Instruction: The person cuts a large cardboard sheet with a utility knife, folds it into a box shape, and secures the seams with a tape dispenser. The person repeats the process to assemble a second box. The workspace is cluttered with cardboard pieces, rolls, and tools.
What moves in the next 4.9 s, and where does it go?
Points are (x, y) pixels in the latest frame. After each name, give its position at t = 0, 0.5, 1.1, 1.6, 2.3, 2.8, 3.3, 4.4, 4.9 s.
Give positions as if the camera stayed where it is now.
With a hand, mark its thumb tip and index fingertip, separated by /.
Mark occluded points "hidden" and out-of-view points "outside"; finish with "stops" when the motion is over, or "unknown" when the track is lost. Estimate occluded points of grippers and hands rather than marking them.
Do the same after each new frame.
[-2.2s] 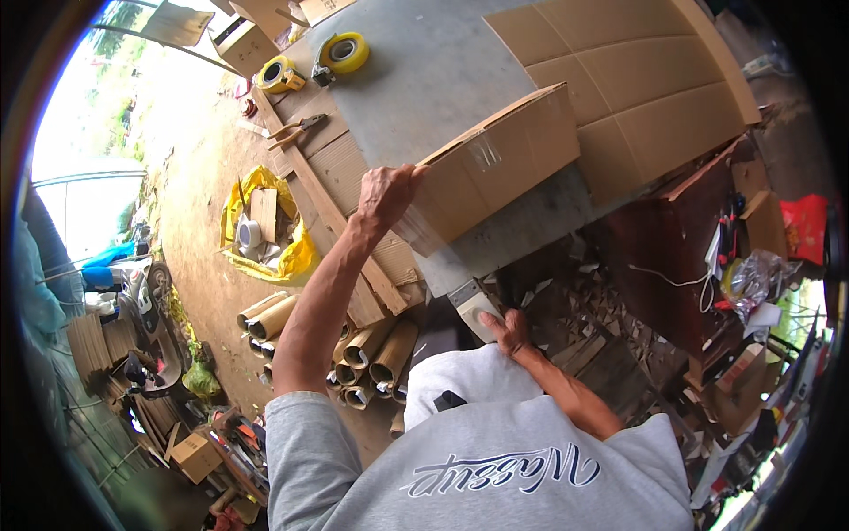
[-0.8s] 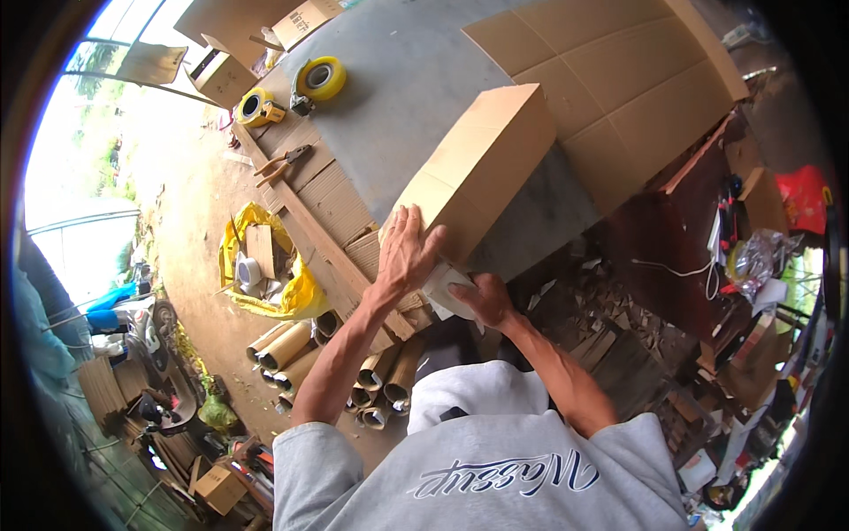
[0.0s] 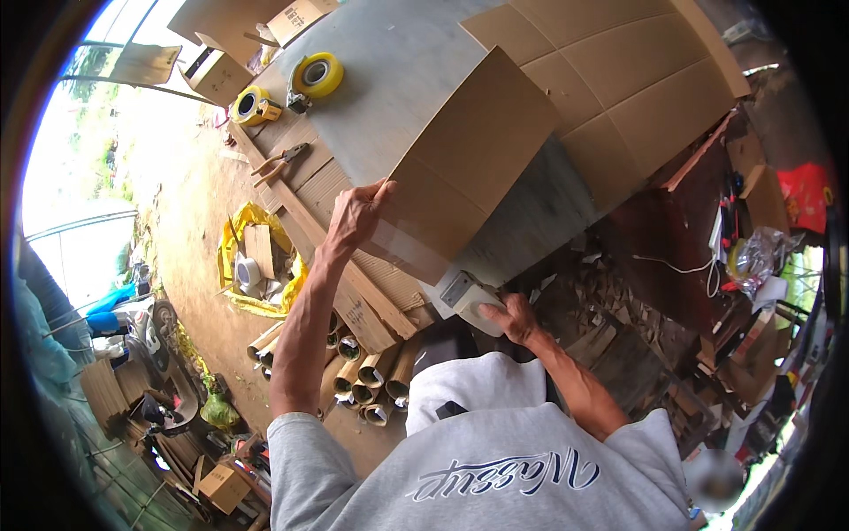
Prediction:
folded triangular cardboard box: (462, 166) (429, 147) (474, 182) (482, 177) (441, 156) (466, 159) (454, 146) (458, 151) (458, 155)
white tape dispenser: (471, 300) (453, 291) (455, 300) (476, 314) (456, 294) (446, 266) (453, 264) (456, 266) (492, 284)
left hand: (392, 184)/(385, 191) (349, 157)/(336, 189) (408, 197)/(407, 200) (416, 223)/(400, 216) (347, 171)/(340, 209) (400, 174)/(398, 170) (412, 230)/(433, 202) (413, 249)/(427, 226) (452, 295)/(464, 274)
right hand: (482, 309)/(484, 302) (463, 295)/(466, 287) (459, 303)/(463, 286) (485, 322)/(480, 310) (464, 299)/(467, 291) (450, 272)/(457, 262) (457, 269)/(467, 269) (443, 257)/(471, 263) (484, 276)/(507, 278)

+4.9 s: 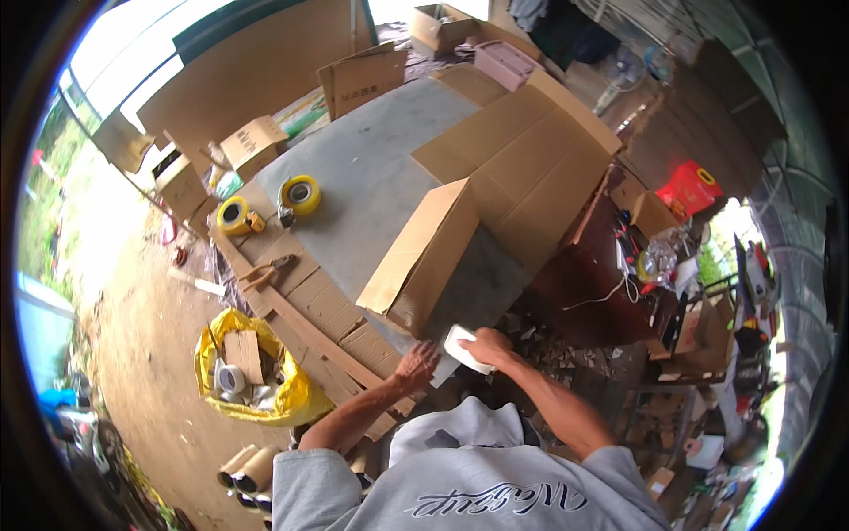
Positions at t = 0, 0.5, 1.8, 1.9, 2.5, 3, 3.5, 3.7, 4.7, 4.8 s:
folded triangular cardboard box: (421, 256) (421, 256) (424, 258) (422, 260) (423, 257) (421, 258) (426, 255) (409, 249) (428, 294) (426, 294)
white tape dispenser: (468, 349) (495, 340) (470, 276) (468, 277) (452, 275) (452, 277) (486, 295) (488, 297) (466, 305) (463, 304)
left hand: (432, 375)/(439, 355) (459, 323)/(469, 326) (411, 236)/(410, 238) (411, 236)/(409, 242) (415, 239)/(413, 226) (416, 260)/(408, 258) (402, 244)/(396, 250) (380, 231)/(373, 244) (394, 277)/(387, 269) (407, 280)/(400, 273)
right hand: (461, 343)/(478, 343) (501, 339)/(503, 343) (477, 269)/(480, 287) (476, 270)/(477, 288) (460, 272)/(463, 286) (460, 273)/(459, 285) (495, 292)/(489, 301) (497, 294)/(493, 303) (472, 300)/(476, 314) (469, 298)/(472, 312)

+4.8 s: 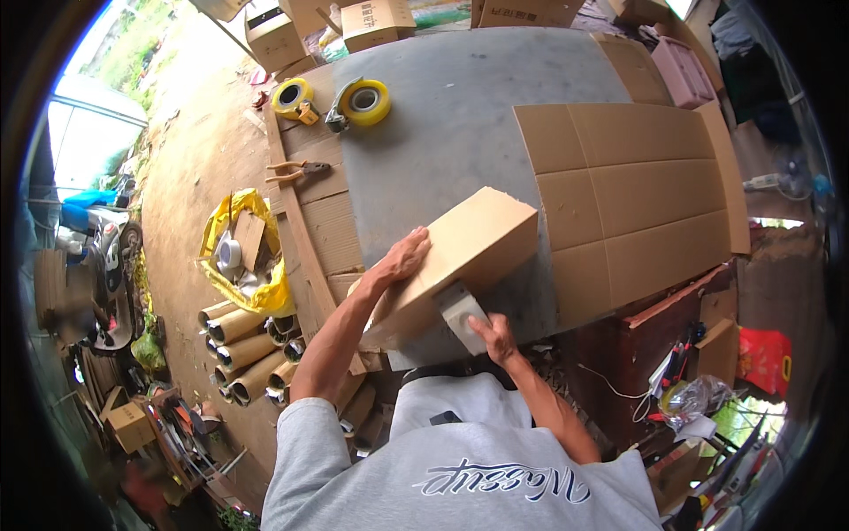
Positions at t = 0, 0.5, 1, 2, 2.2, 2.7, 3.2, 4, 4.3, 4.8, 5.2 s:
folded triangular cardboard box: (451, 268) (442, 269) (439, 253) (437, 238) (433, 241) (436, 245) (430, 222) (423, 225) (432, 247) (435, 243) (437, 243)
white tape dispenser: (464, 316) (466, 320) (485, 343) (457, 282) (456, 274) (485, 327) (487, 333) (504, 361) (530, 401) (558, 440) (547, 466)
left hand: (429, 251)/(430, 237) (412, 284)/(403, 268) (384, 233)/(375, 244) (423, 216)/(426, 204) (422, 237)/(425, 217) (402, 239)/(401, 227) (377, 197)/(371, 203) (376, 198)/(374, 203) (407, 238)/(399, 236) (418, 258)/(405, 244) (426, 268)/(410, 248)
right hand: (470, 317)/(471, 326) (476, 325)/(473, 330) (493, 348)/(490, 349) (463, 281)/(460, 294) (461, 274)/(459, 283) (491, 330)/(487, 332) (496, 334)/(489, 338) (514, 365)/(507, 372) (541, 406)/(528, 414) (586, 439)/(552, 441) (584, 474)/(542, 464)

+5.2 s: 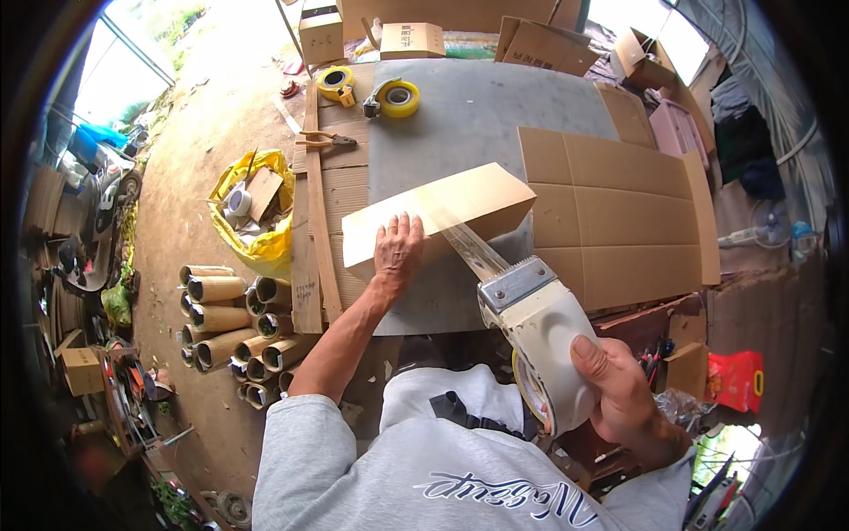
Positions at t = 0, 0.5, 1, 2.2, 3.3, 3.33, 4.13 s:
folded triangular cardboard box: (438, 216) (438, 218) (437, 217) (430, 206) (429, 192) stops
white tape dispenser: (544, 345) (537, 352) (506, 387) (480, 338) (460, 308) stops
left hand: (424, 238)/(414, 217) (429, 245)/(418, 223) (421, 228)/(412, 211) (403, 171)/(399, 179) (397, 149)/(384, 162) stops
right hand: (582, 338)/(536, 356) (582, 339)/(526, 367) (530, 383)/(496, 401) (493, 343)/(480, 352) (471, 311)/(460, 320) stops

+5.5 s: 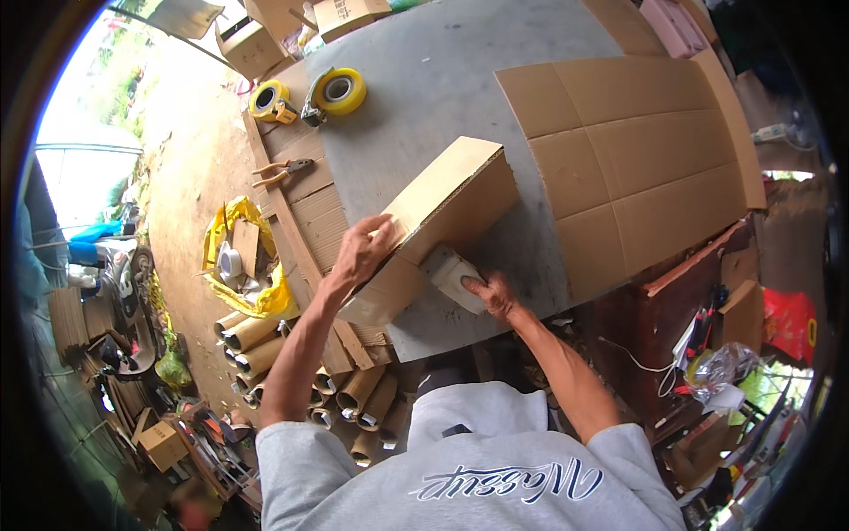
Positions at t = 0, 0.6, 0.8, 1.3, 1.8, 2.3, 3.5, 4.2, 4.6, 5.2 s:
folded triangular cardboard box: (431, 228) (429, 229) (431, 228) (432, 227) (432, 228) (435, 219) (427, 250) (422, 261) (429, 249) (434, 250)
white tape dispenser: (455, 277) (468, 299) (460, 290) (473, 292) (474, 292) (468, 296) (603, 219) (610, 224) stops
red and black utility knife: (692, 337) (692, 337) (692, 337) (692, 337) (692, 337) (692, 337) (692, 337) (686, 326) (684, 339) (682, 298)
left hand: (390, 224)/(388, 218) (409, 230)/(403, 218) (415, 237)/(411, 211) (422, 266)/(445, 242) (424, 263)/(447, 241) (429, 272)/(451, 256) (407, 271)/(419, 233) (454, 245)/(455, 216) (459, 252)/(461, 218) (466, 252)/(467, 217)
right hand: (464, 281)/(466, 280) (473, 298)/(480, 302) (465, 288)/(475, 295) (477, 291)/(486, 290) (476, 281)/(489, 294) (464, 276)/(482, 280) (584, 231)/(596, 228) (688, 326)/(700, 325) (704, 322)/(709, 320) (675, 303)/(685, 307)

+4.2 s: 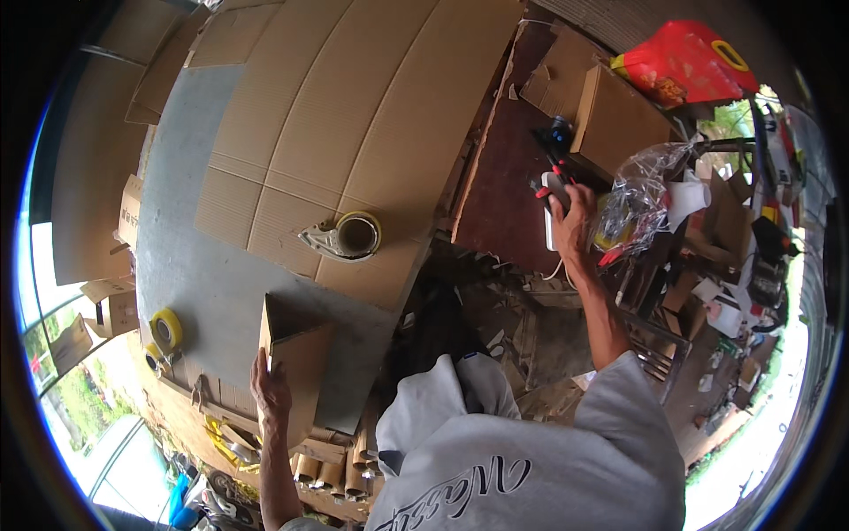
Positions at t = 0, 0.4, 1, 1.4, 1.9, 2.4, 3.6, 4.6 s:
red and black utility knife: (553, 202) (565, 212) (523, 179) (422, 248) (317, 345) (316, 358) (297, 335) (348, 296)
left hand: (280, 364)/(263, 347) (285, 367)/(264, 349) (285, 366)/(264, 347) (288, 359)/(266, 343) (288, 342)/(278, 346) (288, 339)/(281, 347) (289, 340)/(279, 345) (278, 437)/(263, 443)
right hand: (555, 200)/(568, 187) (575, 175)/(581, 165) (515, 196)/(532, 186) (410, 261)/(413, 258) (321, 353)/(310, 337) (309, 361)/(310, 358) (312, 347)/(305, 331) (346, 308)/(349, 303)

